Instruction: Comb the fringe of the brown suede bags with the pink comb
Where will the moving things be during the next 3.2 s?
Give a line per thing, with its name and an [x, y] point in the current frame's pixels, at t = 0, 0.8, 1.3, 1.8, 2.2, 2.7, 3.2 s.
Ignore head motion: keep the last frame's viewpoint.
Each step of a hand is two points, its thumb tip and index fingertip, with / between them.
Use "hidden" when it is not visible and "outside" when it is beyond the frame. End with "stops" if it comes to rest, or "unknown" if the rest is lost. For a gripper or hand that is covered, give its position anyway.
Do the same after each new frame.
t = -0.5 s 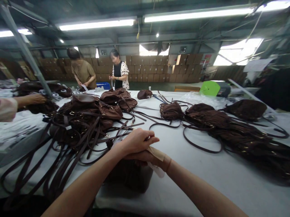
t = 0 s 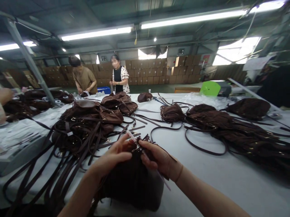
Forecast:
pink comb: [147, 155] [160, 200] [181, 180] [163, 184] [149, 174] [148, 190] [175, 184]
brown suede fringed bag: [131, 178] [142, 169] [138, 168] [137, 180] [134, 175] [137, 174] [137, 173]
left hand: [131, 151]/[131, 131] [148, 153]/[146, 155] [135, 141]/[136, 147] [147, 144]/[147, 143] [148, 173]/[144, 158] [149, 168]/[148, 171] [145, 179]/[146, 168]
right hand: [138, 140]/[142, 155] [150, 197]/[145, 198] [172, 170]/[173, 158] [135, 161]/[137, 161] [145, 159]/[145, 168] [148, 192]/[147, 191] [169, 179]/[168, 172]

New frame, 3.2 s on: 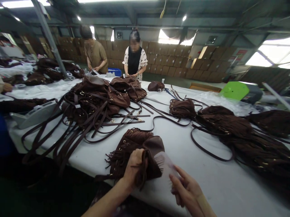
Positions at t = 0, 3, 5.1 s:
pink comb: [173, 175] hidden [145, 161]
brown suede fringed bag: [137, 156] [130, 152] [138, 150]
left hand: [143, 163]/[146, 154] [117, 139]/[117, 132] [122, 125]/[129, 129]

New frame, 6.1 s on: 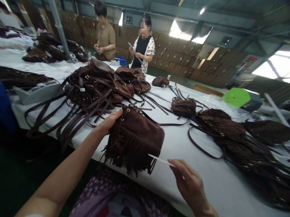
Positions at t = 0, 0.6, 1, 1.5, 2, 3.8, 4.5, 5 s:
pink comb: [169, 163] [160, 160] [157, 159] [154, 163] [166, 187] [158, 161] [188, 161] [169, 145]
brown suede fringed bag: [135, 140] [131, 138] [129, 143] [134, 144] [134, 143] [138, 163] [142, 163] [137, 167]
left hand: [124, 109]/[129, 113] [122, 110]/[125, 115] [122, 113]/[120, 106] [154, 145]/[152, 147] [147, 130]/[147, 136] [157, 141]/[154, 146] [155, 139]/[152, 146] [146, 137]/[146, 141]

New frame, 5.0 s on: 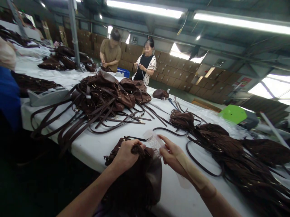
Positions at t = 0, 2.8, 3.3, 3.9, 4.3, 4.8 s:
pink comb: [165, 154] hidden [175, 164] [174, 179] [176, 192] [179, 184]
brown suede fringed bag: [134, 175] hidden [142, 167] [138, 173] [144, 175] [145, 172]

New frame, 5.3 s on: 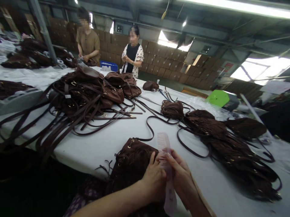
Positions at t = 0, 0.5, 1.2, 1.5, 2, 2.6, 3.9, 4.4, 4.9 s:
pink comb: [168, 169] [156, 175] [157, 179] [158, 181] [169, 164] [161, 163] [142, 159] [136, 193] [155, 157]
brown suede fringed bag: [137, 172] [136, 179] [136, 181] [137, 183] [137, 181] [130, 175] [134, 162] hidden hidden
left hand: [172, 182]/[173, 162] [130, 160]/[127, 153] [124, 162]/[128, 149] [129, 157]/[130, 157] [128, 147]/[131, 147] [139, 134]/[137, 134] [146, 139]/[145, 142] unknown
right hand: [165, 153]/[162, 151] [155, 165]/[153, 166] [156, 172]/[154, 171] [156, 175]/[155, 174] [163, 150]/[160, 148] [135, 152]/[132, 150] [137, 146]/[136, 145] [146, 184]/[141, 168] [151, 142]/[150, 141]

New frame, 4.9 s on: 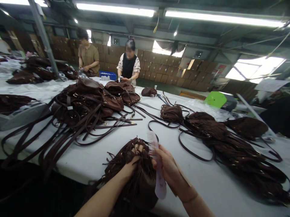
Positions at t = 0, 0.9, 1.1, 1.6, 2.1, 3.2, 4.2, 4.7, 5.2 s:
pink comb: [157, 163] [154, 171] [157, 165] [151, 164] [148, 165] [139, 158] [141, 148] [143, 152] [137, 161]
brown suede fringed bag: hidden [134, 176] [137, 175] [138, 176] [133, 166] [136, 168] [133, 163] [135, 164] [136, 168]
right hand: [152, 148]/[151, 147] [151, 159]/[147, 155] [154, 152]/[150, 147] [133, 146]/[134, 144] [133, 141]/[133, 146] [139, 143]/[136, 142] [143, 137]/[143, 135] [144, 136]/[139, 141] [141, 142]/[132, 143]

